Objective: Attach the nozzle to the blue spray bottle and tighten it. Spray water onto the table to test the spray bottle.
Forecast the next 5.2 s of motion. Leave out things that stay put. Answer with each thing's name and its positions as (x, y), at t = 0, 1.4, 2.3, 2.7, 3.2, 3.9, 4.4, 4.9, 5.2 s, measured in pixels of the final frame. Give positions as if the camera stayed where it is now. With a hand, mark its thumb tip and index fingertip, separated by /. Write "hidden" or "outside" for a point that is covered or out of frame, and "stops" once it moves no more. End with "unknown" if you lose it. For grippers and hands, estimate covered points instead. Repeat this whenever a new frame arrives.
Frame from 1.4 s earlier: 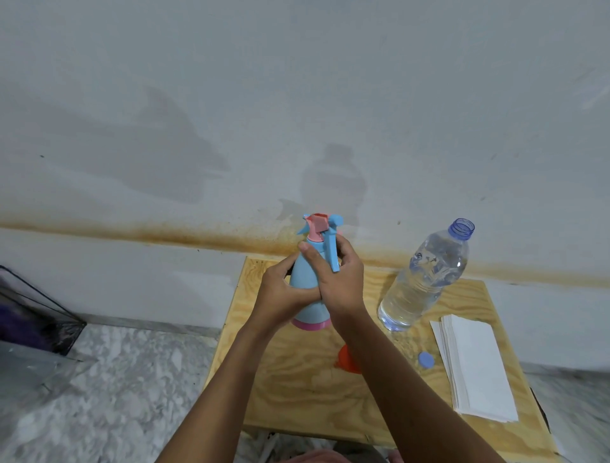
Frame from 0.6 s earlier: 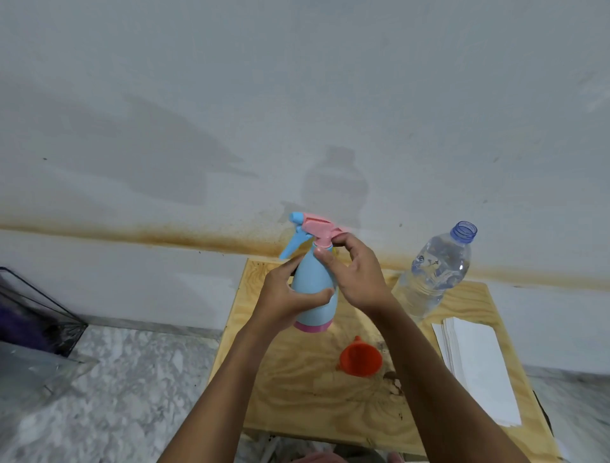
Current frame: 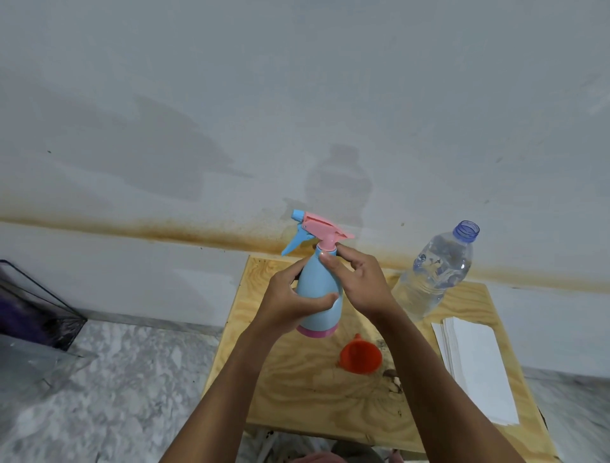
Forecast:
blue spray bottle with pink base: (319, 292) (360, 359) (346, 352) (344, 350) (341, 348) (339, 348) (340, 350) (334, 353) (334, 352)
pink spray nozzle with pink collar: (320, 229) (323, 299) (311, 295) (307, 294) (303, 294) (301, 296) stops
left hand: (335, 294)/(327, 260) (291, 352)/(260, 328) stops
right hand: (323, 251)/(313, 247) (307, 305)/(303, 308) (297, 304)/(297, 312) (294, 305)/(291, 309) (291, 304)/(291, 309) (288, 304)/(290, 310) (292, 308)/(287, 310) (289, 304)/(287, 315) (288, 304)/(286, 314)

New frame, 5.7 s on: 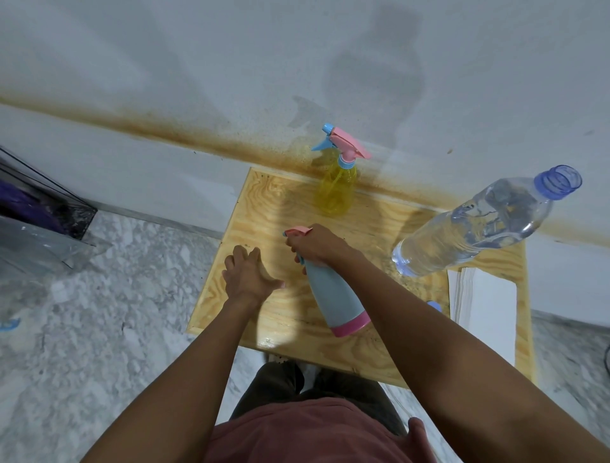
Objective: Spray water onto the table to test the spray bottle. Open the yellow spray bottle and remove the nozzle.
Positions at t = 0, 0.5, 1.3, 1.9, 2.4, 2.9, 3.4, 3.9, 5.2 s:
blue spray bottle with pink base: (334, 293) (332, 292) (309, 231) (284, 173) (288, 176) stops
pink spray nozzle with pink collar: (298, 231) (299, 230) (310, 178) (280, 134) (285, 145) stops
yellow translucent spray bottle: (337, 189) (337, 189) (337, 189) (337, 189) (340, 186) (348, 199) (365, 207) (383, 219) (378, 205)
pink spray nozzle with blue collar and tube: (343, 143) (343, 143) (343, 143) (343, 143) (353, 144) (378, 129) (410, 117) (441, 106) (444, 86)
left hand: (287, 282)/(258, 251) (286, 282)/(257, 251) (330, 244)/(311, 207) (300, 177)/(285, 153) (302, 187)/(289, 161) (332, 219)/(299, 179) (390, 218)/(372, 163) (408, 222)/(397, 160) (408, 202)/(391, 143)
right hand: (286, 237)/(290, 251) (289, 235)/(291, 250) (291, 190)/(290, 182) (337, 179)/(360, 168) (345, 163)/(356, 160) (363, 160)/(374, 158) (378, 159)/(390, 149) (414, 148)/(402, 145) (403, 123)/(412, 108)

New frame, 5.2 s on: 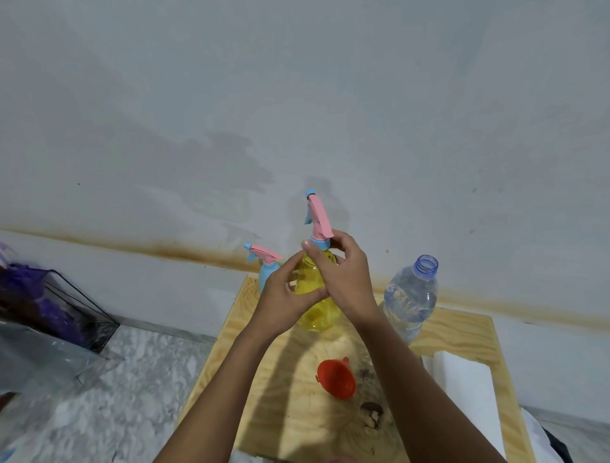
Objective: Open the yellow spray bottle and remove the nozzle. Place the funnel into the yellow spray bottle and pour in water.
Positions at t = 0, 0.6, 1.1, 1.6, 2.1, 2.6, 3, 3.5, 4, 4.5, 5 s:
yellow translucent spray bottle: (316, 291) (308, 305) (300, 319) (285, 343) (287, 351) (298, 353) stops
pink spray nozzle with blue collar and tube: (319, 220) (324, 209) (359, 191) (331, 272) (317, 303) (320, 318) stops
orange plastic funnel: (336, 378) (336, 378) (336, 378) (336, 378) (336, 378) (336, 378) (336, 378) (360, 379) (343, 340) (307, 310) (303, 320)
left hand: (330, 286)/(316, 249) (322, 308)/(306, 274) (310, 325)/(295, 294) (296, 358)/(282, 327) (300, 357)/(282, 327) (303, 360)/(285, 329) (305, 360)/(287, 330) (308, 361)/(290, 329) (314, 358)/(295, 328) (290, 289)/(292, 281) (284, 306)/(281, 302)
right hand: (307, 239)/(315, 230) (323, 231)/(320, 229) (351, 212)/(349, 208) (331, 284)/(334, 286) (317, 313)/(322, 312) (324, 328)/(326, 327) (349, 334)/(347, 328) (359, 363)/(360, 369) (356, 324)/(356, 315) (310, 288)/(302, 283) (300, 298)/(293, 293)

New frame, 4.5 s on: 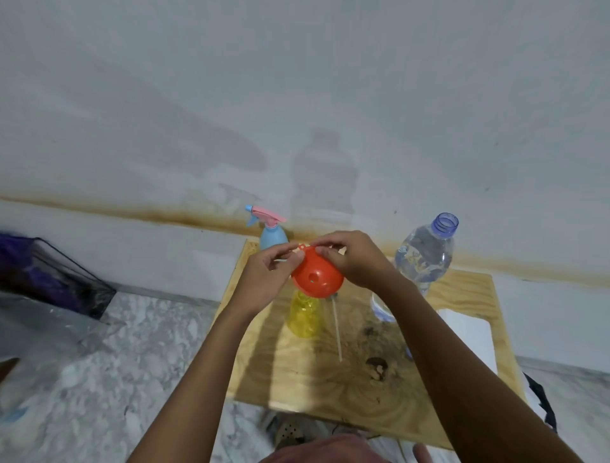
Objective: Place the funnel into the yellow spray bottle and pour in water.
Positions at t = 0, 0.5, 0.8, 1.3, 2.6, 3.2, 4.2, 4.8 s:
orange plastic funnel: (317, 273) (312, 283) (309, 285) stops
large clear water bottle: (417, 264) (417, 264) (417, 264) (417, 264) (415, 270) (415, 271) (389, 313) (388, 349)
left hand: (301, 252)/(302, 244) (293, 269)/(290, 265) (290, 274)/(285, 269) (288, 274)/(285, 257) (284, 275)/(286, 273) stops
right hand: (320, 251)/(311, 246) (310, 261)/(301, 256) (314, 264)/(309, 254) (324, 271)/(318, 264) (396, 265)/(443, 238) (409, 256)/(442, 235) (364, 283)/(371, 247) (347, 308)/(343, 278)

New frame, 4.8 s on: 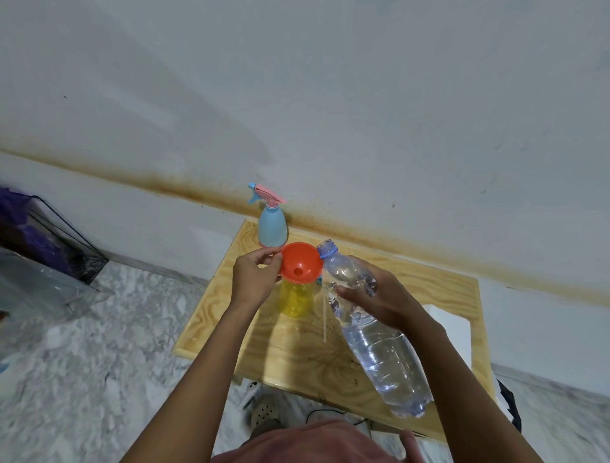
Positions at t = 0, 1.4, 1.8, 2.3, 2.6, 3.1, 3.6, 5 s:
large clear water bottle: (372, 328) (376, 340) (377, 340) (377, 340) (377, 341) (377, 343) (371, 328) (395, 247)
right hand: (338, 286)/(336, 259) (333, 290)/(330, 278) (333, 289)/(332, 279) (333, 290)/(334, 285) (332, 289)/(336, 286) (332, 292)/(335, 294) (337, 290)/(331, 262) (386, 228)/(427, 214)

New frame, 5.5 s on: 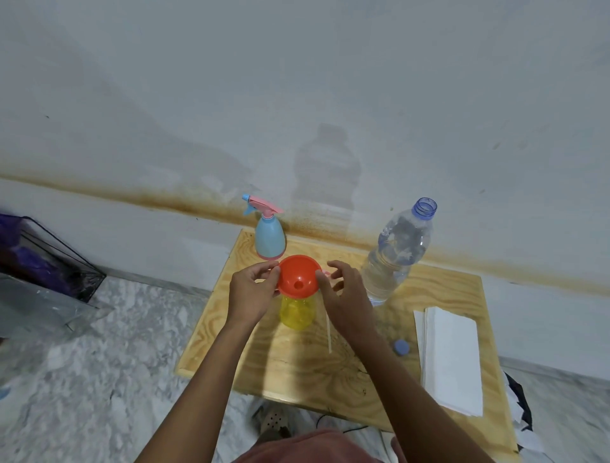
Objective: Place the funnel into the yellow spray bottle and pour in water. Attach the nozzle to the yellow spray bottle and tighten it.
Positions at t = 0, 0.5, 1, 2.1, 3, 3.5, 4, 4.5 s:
yellow translucent spray bottle: (297, 309) (297, 309) (297, 309) (297, 309) (297, 304) (297, 295) (290, 291) (286, 288)
pink spray nozzle with blue collar and tube: (319, 276) (319, 276) (319, 276) (319, 276) (322, 265) (351, 212) (337, 197) (300, 228)
orange plastic funnel: (298, 276) (292, 272) (310, 274) (339, 305) (311, 289) stops
left hand: (277, 267)/(277, 261) (269, 277)/(281, 260) (305, 298)/(299, 280) (305, 301)/(301, 282) (307, 315)/(301, 282) (308, 303)/(298, 272) (303, 299)/(298, 269) (301, 281)/(290, 252)
right hand: (318, 271)/(325, 264) (321, 267)/(318, 268) (344, 280)/(344, 274) (358, 308)/(360, 300) (320, 271)/(327, 283) (339, 222)/(339, 214) (323, 213)/(324, 199) (285, 244)/(293, 231)

